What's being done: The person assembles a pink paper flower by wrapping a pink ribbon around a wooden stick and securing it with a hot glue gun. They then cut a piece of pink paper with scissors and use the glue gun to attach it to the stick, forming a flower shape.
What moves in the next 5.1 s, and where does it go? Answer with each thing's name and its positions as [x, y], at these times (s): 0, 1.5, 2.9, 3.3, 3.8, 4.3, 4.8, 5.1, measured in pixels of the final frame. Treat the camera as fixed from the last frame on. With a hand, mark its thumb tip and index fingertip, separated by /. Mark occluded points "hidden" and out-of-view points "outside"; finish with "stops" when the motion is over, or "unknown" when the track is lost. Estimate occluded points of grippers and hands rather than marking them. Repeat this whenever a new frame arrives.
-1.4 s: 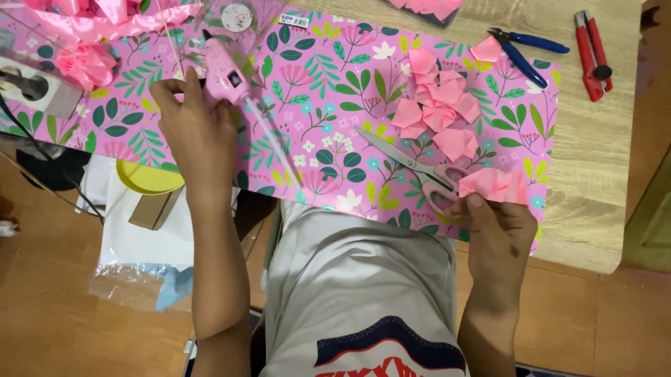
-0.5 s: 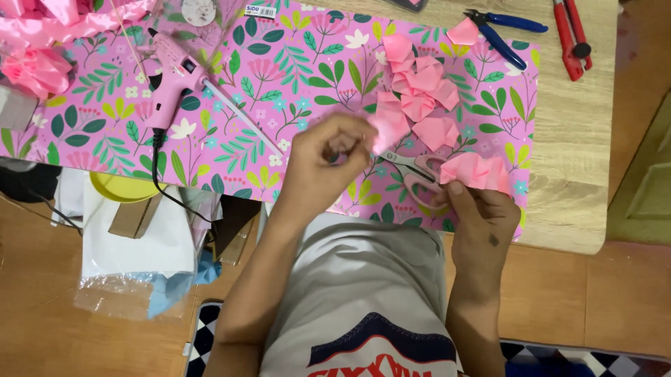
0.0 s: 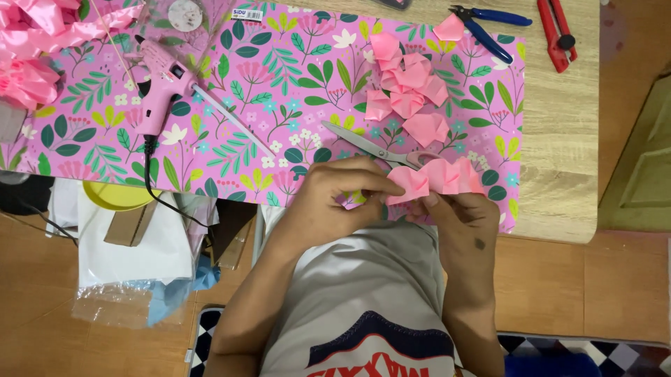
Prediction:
pink-handled scissors: [388, 156] [388, 156] [379, 160] [387, 172] [378, 163] stops
strip of joined pink petals: [453, 177] [444, 184] [330, 169] [289, 155] [356, 174] [362, 182] [366, 178] [356, 178]
left hand: [382, 195]/[402, 193] [414, 191]/[414, 190] [331, 161]/[336, 165] [288, 156]/[300, 159] [367, 190]/[361, 200] [370, 189]/[360, 209] [373, 188]/[368, 199] [363, 178]/[365, 188]
right hand: [420, 196]/[420, 188] [409, 199]/[415, 191] [396, 175]/[390, 148] [402, 213]/[401, 179] [358, 200]/[364, 169] [378, 187]/[377, 185] [382, 185]/[381, 187] [402, 192]/[364, 172]

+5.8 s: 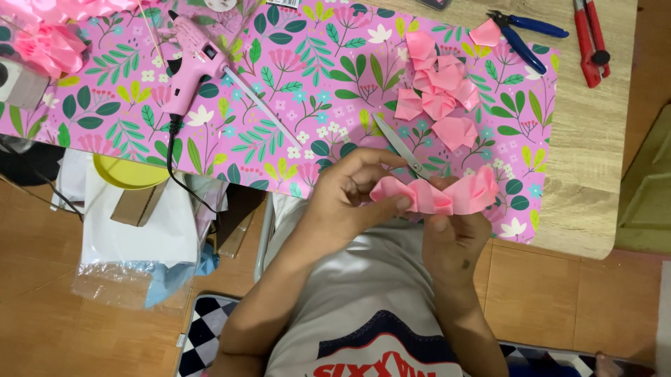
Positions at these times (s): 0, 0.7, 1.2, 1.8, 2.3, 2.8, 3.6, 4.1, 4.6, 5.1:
pink hot glue gun: [196, 60] [190, 51] [271, 100] [377, 205] [378, 203] [375, 200] [199, 41] [197, 50] stops
strip of joined pink petals: [440, 195] [453, 175] [480, 159] [471, 168] [472, 173] [478, 179] [501, 175] [483, 187] [473, 171] [466, 174]
folded pink petal: [408, 105] [408, 105] [408, 105] [408, 105] [408, 105] [408, 105] [408, 105] [409, 106] [393, 153] [410, 169]
left hand: [408, 208]/[404, 163] [192, 86]/[164, 49] [280, 123]/[268, 88] [385, 208]/[371, 193] [380, 204]/[369, 195] [377, 205]/[365, 194] [192, 69]/[163, 31] [405, 111]/[416, 84] [400, 161]/[400, 150] [418, 172]/[408, 169]
right hand: [436, 217]/[431, 184] [430, 188]/[432, 166] [446, 161]/[435, 179] [431, 183]/[436, 176] [431, 184]/[435, 180] [431, 183]/[423, 184] [469, 174]/[459, 181] [454, 192]/[451, 191] [442, 183]/[441, 182] [436, 180]/[437, 178]

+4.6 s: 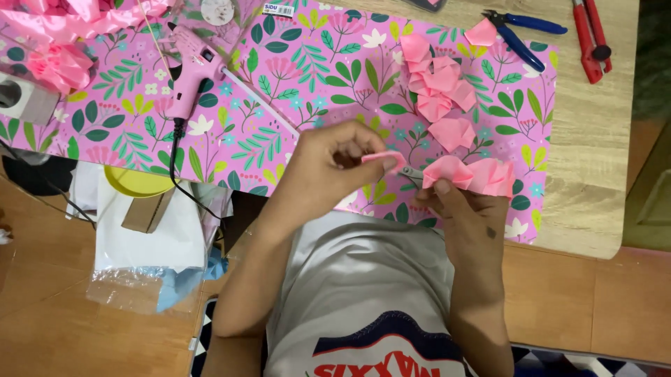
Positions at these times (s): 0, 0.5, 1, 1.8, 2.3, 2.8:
strip of joined pink petals: [470, 175] [460, 179] [455, 177] [451, 175] [453, 179] [452, 182]
folded pink petal: [384, 160] [402, 176] [405, 171] [405, 174] [406, 177] [403, 180]
left hand: [392, 167]/[391, 157] [411, 178]/[401, 175] [413, 172]/[402, 172] [416, 171]/[404, 174] [418, 176]/[406, 178] [422, 185]/[411, 196]
right hand: [438, 188]/[438, 187] [431, 185]/[432, 184] [433, 186]/[429, 179] [433, 186]/[422, 164] [422, 187]/[417, 179] [410, 189]/[437, 157]

